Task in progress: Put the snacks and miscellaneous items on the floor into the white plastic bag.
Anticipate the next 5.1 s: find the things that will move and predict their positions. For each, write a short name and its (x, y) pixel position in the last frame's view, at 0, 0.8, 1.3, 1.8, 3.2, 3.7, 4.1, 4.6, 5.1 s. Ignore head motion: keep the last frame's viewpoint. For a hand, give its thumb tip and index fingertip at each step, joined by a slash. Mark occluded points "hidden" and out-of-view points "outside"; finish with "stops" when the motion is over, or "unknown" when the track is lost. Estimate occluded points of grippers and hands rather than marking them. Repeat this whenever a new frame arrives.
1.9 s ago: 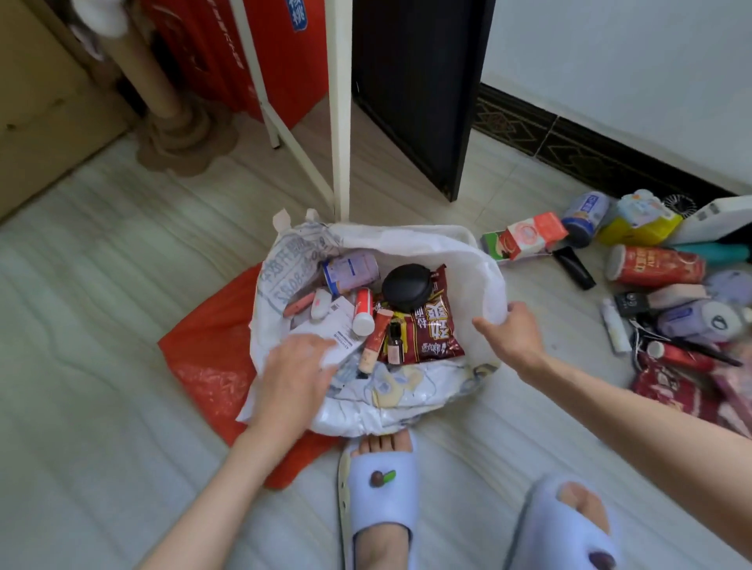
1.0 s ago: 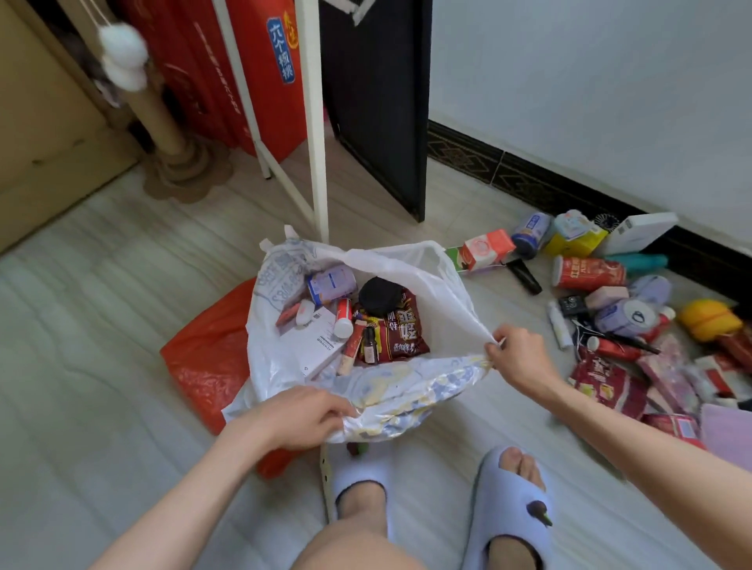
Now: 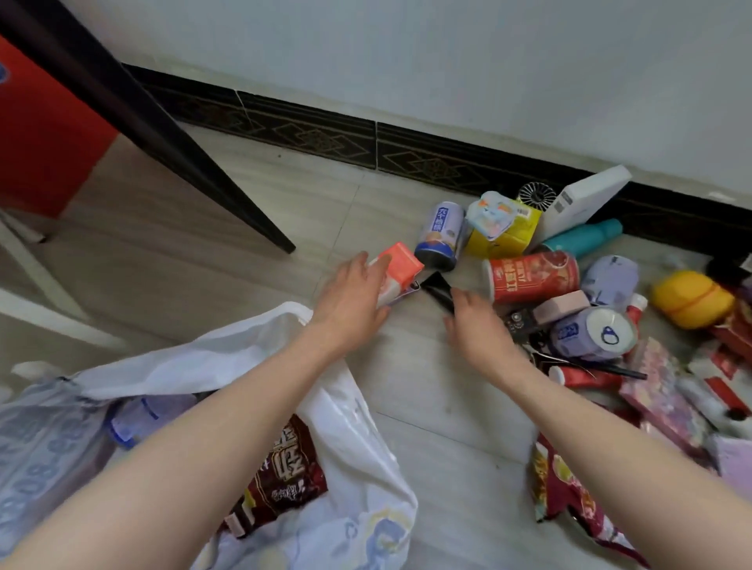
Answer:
orange and white carton: (395, 270) (208, 321) (142, 465) (140, 488) stops
black cosmetic tube: (439, 291) (311, 345) (238, 464) hidden (267, 455) stops
purple and green box: (362, 293) (362, 293) (362, 293) (362, 293) (217, 302) (127, 481) (118, 453) (109, 469) (109, 469)
small white spray bottle: (506, 360) (506, 360) (506, 360) (506, 360) (310, 362) (185, 462) (194, 463) hidden hidden
left hand: (384, 303)/(385, 251) (198, 369)/(186, 304) (148, 506)/(138, 466) (220, 445)/(221, 392) (225, 365)/(194, 286) (148, 527)/(111, 486) (125, 532)/(118, 474) (251, 484)/(245, 411) (428, 283)/(421, 229)
right hand: (447, 314)/(454, 289) (317, 365)/(311, 335) (276, 480)/(263, 472) (363, 380)/(377, 333) (306, 381)/(304, 343) (203, 466)/(196, 437) (213, 496)/(199, 448) (379, 419)/(372, 365) (545, 292)/(563, 250)

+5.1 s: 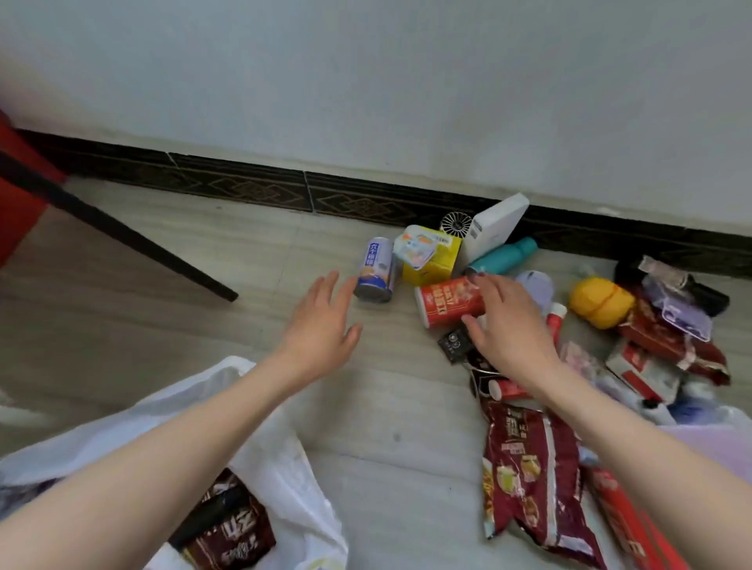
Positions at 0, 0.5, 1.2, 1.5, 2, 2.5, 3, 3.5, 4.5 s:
lavender and blue drink can: (376, 269) (383, 266) (270, 292) (74, 441) outside outside outside outside outside
red porridge can with metal end: (452, 301) (451, 302) (404, 333) (262, 407) outside outside outside outside outside
left hand: (360, 317)/(349, 268) (392, 290)/(367, 244) (274, 311)/(256, 263) (75, 474)/(58, 392) outside outside outside outside (534, 549)/(536, 466)
right hand: (467, 314)/(478, 274) (458, 316)/(456, 272) (403, 356)/(425, 302) (245, 447)/(302, 358) outside/(214, 569) outside/(263, 566) outside/(258, 556) outside/(228, 559) outside/(740, 512)

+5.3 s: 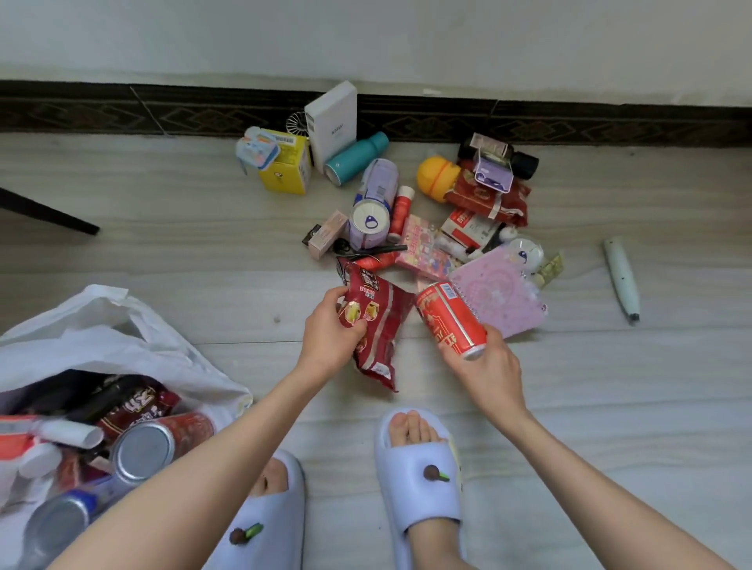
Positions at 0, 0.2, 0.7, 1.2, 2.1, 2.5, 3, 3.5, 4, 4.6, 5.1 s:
dark red snack bag: (374, 320) (326, 330) (32, 450) (23, 461) (54, 450) (67, 444) (70, 441) (24, 462) stops
red porridge can with white lid: (451, 319) (420, 311) (102, 390) (46, 417) (39, 503) (77, 488) (110, 504) stops
pink spiral notebook: (499, 294) (499, 294) (499, 294) (499, 294) (499, 294) (499, 294) (499, 294) (499, 294) (499, 294) (447, 338) (410, 320)
small pale pink box: (328, 233) (328, 233) (328, 233) (328, 233) (328, 233) (328, 233) (328, 233) (328, 233) (328, 233) (327, 232) (281, 280)
left hand: (364, 321)/(351, 288) (310, 331)/(296, 296) outside outside outside (1, 513)/outside (27, 512)/outside (41, 445)/(22, 389) (311, 317)/(298, 277) (320, 247)/(312, 234) (266, 285)/(264, 273)
right hand: (440, 345)/(474, 324) (412, 337)/(447, 306) (62, 429)/(141, 352) (20, 436)/(65, 373) (44, 514)/outside (83, 478)/(32, 462) (146, 564)/(99, 502) (125, 412)/(91, 350) (451, 300)/(452, 272) (434, 336)/(455, 297) (420, 307)/(420, 297)

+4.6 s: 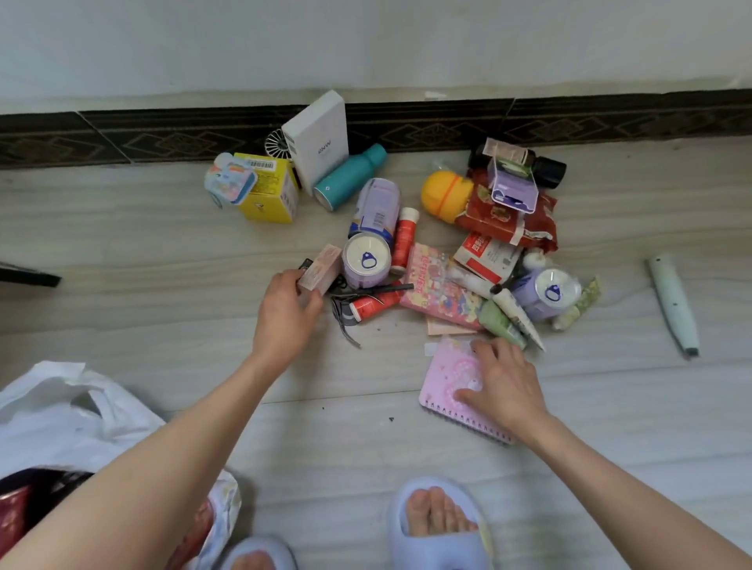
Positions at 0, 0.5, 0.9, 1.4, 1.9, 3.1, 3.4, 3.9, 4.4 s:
white plastic bag: (100, 470) (100, 470) (100, 470) (123, 514) (103, 534) (83, 506) stops
pink spiral notebook: (465, 390) (422, 382) (130, 462) outside outside outside stops
small pale pink box: (320, 269) (261, 343) outside hidden hidden outside stops
small black square box: (307, 275) (307, 275) (307, 275) (307, 275) (307, 275) (307, 275) (307, 275) (305, 284) (157, 287)
lavender and blue drink can: (367, 259) (367, 259) (367, 259) (367, 259) (367, 259) (367, 259) (367, 259) (361, 264) (268, 270)
left hand: (311, 290)/(302, 274) (241, 356)/(239, 340) outside outside outside (197, 429)/(196, 377) (298, 343)/(291, 298) (305, 292)/(309, 268) (158, 307)/(161, 255)
right hand: (450, 389)/(472, 338) (432, 367)/(432, 353) (84, 429)/(110, 408) outside outside (316, 330)/(312, 280) (369, 283)/(374, 227) (357, 277)/(357, 231) (261, 299)/(265, 225)

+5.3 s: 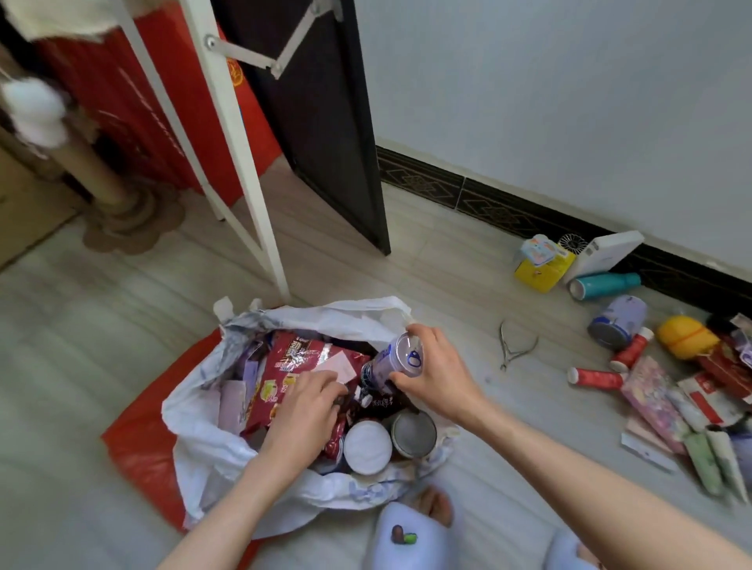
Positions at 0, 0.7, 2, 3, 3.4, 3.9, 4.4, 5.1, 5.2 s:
white plastic bag: (305, 411) (292, 430) (290, 419) (288, 401) stops
lavender and blue drink can: (394, 361) (424, 341) (408, 349) (414, 362) stops
thin black pen: (374, 397) (414, 384) hidden hidden hidden hidden hidden hidden hidden
metal cuticle nippers: (512, 349) (512, 349) (512, 349) (512, 349) (512, 349) (526, 354) (482, 352) (376, 344) (362, 343)
red tube with white cap: (596, 378) (596, 378) (596, 378) (596, 378) (596, 378) (582, 373) (547, 379) (409, 384) (404, 386)
left hand: (334, 423)/(341, 399) (387, 344)/(398, 319) (408, 307)/(409, 304) (498, 342)/(499, 315) (522, 369)/(507, 326) (535, 356)/(524, 315) (498, 355)/(482, 308) (373, 356)/(354, 323) (366, 357)/(349, 329)
right hand: (391, 374)/(402, 326) (416, 352)/(433, 314) (405, 376)/(411, 342) (548, 369)/(548, 336) (609, 416)/(602, 386) (578, 393)/(584, 378) (541, 369)/(531, 368) (408, 372)/(410, 366) (403, 372)/(407, 368)

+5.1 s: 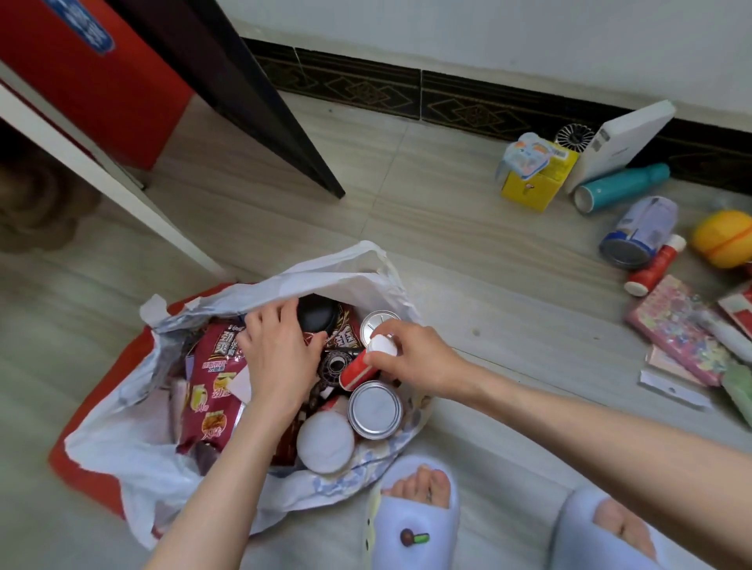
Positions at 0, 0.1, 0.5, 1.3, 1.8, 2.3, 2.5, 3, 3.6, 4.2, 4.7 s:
white plastic bag: (253, 394) (253, 394) (253, 394) (253, 394) (253, 394) (253, 394) (253, 394) (253, 394) (262, 398) (301, 399) (297, 398)
metal cuticle nippers: (325, 318) (309, 319) (308, 325) (308, 325) hidden hidden hidden hidden hidden hidden hidden
red tube with white cap: (367, 363) (361, 366) (346, 362) stops
small pastel cartoon packet: (526, 156) (526, 156) (526, 156) (526, 156) (526, 156) (533, 170) (521, 197) (373, 287) (309, 310) stops
lavender and blue drink can: (639, 232) (639, 232) (639, 232) (639, 232) (639, 232) (633, 226) (619, 238) (478, 267) (388, 293) (352, 278) (359, 289)
left hand: (323, 334)/(292, 297) (315, 335)/(289, 304) (318, 356)/(314, 340) (503, 329)/(494, 295) (526, 195)/(526, 147) (530, 187)/(534, 155) (523, 215)/(519, 186) (383, 306)/(374, 276) (336, 293)/(335, 271) (347, 244)/(348, 247) (348, 245)/(350, 249)
right hand: (360, 352)/(367, 340) (353, 352)/(364, 343) (353, 343)/(345, 330) (589, 340)/(602, 307) (633, 225)/(672, 226) (614, 229)/(669, 213) (604, 236)/(640, 228) (495, 273)/(466, 266) (379, 293)/(377, 266) (343, 289)/(362, 252) (356, 309)/(366, 259)

